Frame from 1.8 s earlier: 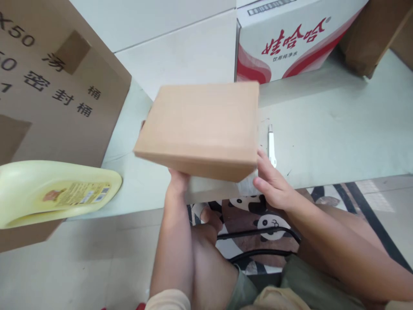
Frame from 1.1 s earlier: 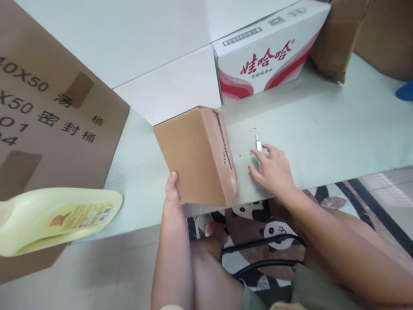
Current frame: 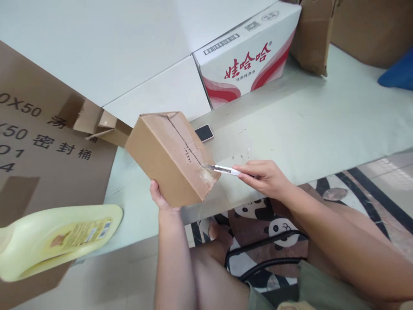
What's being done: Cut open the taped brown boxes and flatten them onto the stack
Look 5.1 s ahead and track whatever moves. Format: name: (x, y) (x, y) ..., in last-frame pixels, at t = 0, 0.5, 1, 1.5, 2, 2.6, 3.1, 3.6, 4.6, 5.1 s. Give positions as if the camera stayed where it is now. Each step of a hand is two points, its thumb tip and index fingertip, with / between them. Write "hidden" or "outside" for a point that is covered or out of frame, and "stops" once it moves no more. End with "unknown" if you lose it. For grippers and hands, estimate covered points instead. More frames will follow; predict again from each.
small taped brown cardboard box: (171, 158) (168, 159) (152, 161) (163, 157) (201, 161) (200, 155) (192, 148) (195, 154) stops
white utility knife: (226, 171) (225, 171) (223, 181) (239, 155) hidden hidden hidden hidden (256, 159) (256, 159)
left hand: (151, 180)/(166, 168) (149, 179)/(159, 165) (138, 181)/(155, 165) (144, 178)/(160, 160) unknown
right hand: (239, 174)/(229, 171) (239, 177)/(228, 174) (238, 182)/(228, 179) (253, 160)/(243, 154) (238, 178)/(228, 156) (240, 170)/(231, 153) (240, 171)/(235, 150) (239, 172)/(233, 152) (236, 178)/(233, 151) (236, 178)/(233, 151)

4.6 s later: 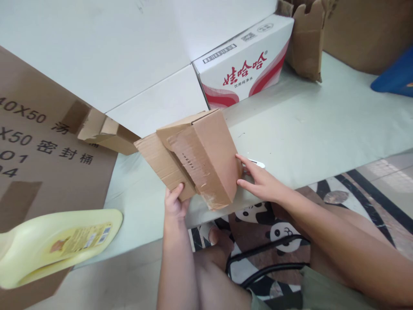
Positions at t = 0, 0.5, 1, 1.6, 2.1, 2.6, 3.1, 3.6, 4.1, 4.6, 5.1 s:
right hand: (236, 181)/(233, 154) (236, 181)/(233, 155) (237, 182)/(232, 156) (237, 182)/(232, 157) (238, 180)/(233, 157) (245, 175)/(235, 159) stops

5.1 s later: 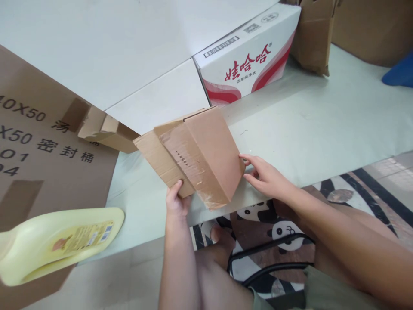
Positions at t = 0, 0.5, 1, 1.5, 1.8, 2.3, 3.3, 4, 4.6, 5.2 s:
right hand: (247, 174)/(237, 158) (247, 175)/(238, 157) (247, 175)/(238, 157) (247, 175)/(238, 157) (247, 176)/(237, 158) (247, 176)/(238, 158) (247, 176)/(238, 158) (246, 177)/(239, 167) stops

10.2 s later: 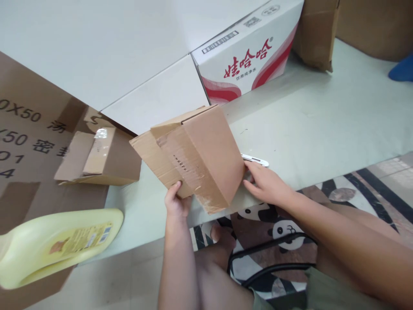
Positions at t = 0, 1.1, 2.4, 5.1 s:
small taped brown cardboard box: (192, 158) (198, 154) (199, 159) (216, 153)
left hand: (181, 181)/(178, 176) (193, 178)/(187, 174) (177, 177)/(179, 174) unknown
right hand: (245, 181)/(239, 165) (246, 181)/(244, 172) (251, 164)/(240, 160) (246, 166)/(253, 147)

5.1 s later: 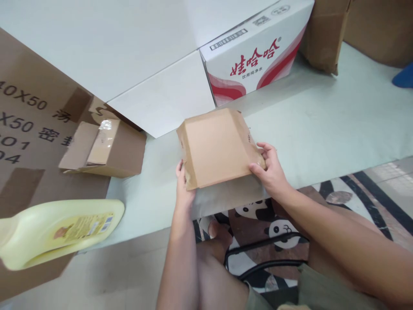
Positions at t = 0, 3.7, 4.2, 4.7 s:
small taped brown cardboard box: (219, 149) (214, 179) outside hidden
right hand: (248, 163)/(256, 145) (262, 169)/(265, 167) unknown

